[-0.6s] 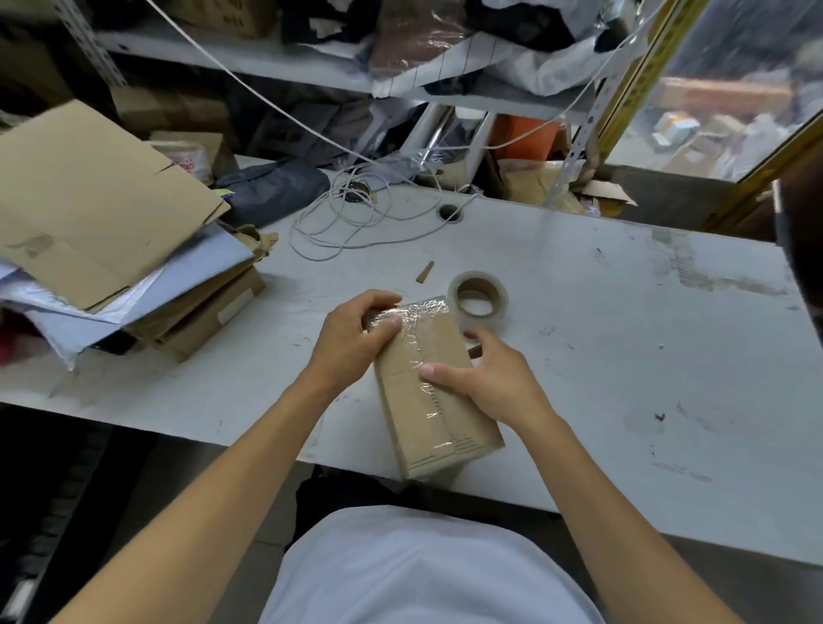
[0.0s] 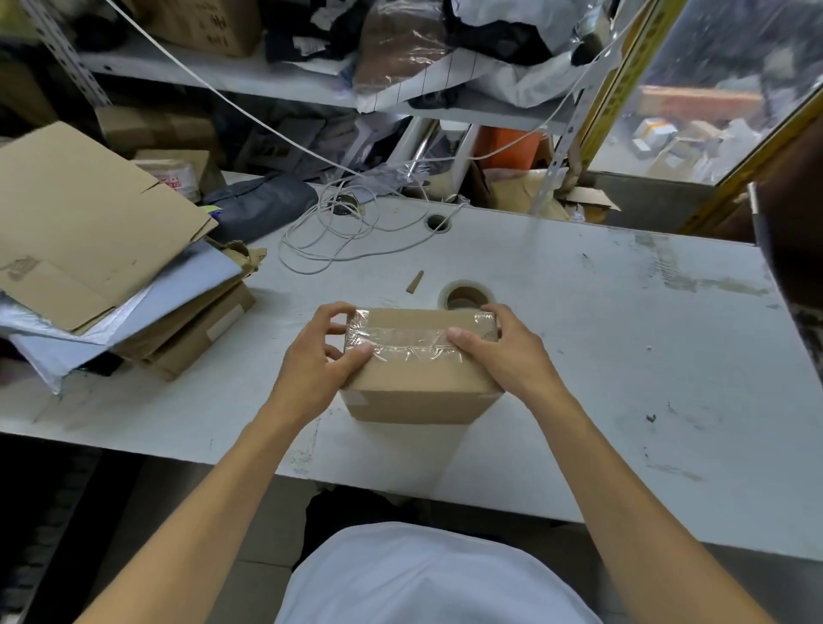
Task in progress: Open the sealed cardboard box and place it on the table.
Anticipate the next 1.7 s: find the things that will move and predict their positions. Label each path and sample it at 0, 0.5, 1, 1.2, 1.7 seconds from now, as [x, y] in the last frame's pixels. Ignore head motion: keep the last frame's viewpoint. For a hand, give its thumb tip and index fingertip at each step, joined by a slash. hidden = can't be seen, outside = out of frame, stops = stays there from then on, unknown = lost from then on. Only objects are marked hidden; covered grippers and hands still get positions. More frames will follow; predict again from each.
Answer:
small brown cardboard box: [420, 363] [411, 313] [384, 348] [381, 360] [357, 406]
left hand: [370, 339]/[357, 303] [357, 313]/[327, 267] [332, 383]/[315, 301] [329, 400]/[309, 319] [238, 382]/[250, 327]
right hand: [449, 326]/[474, 308] [473, 299]/[482, 289] [416, 377]/[460, 331] [409, 399]/[456, 356] [450, 386]/[457, 345]

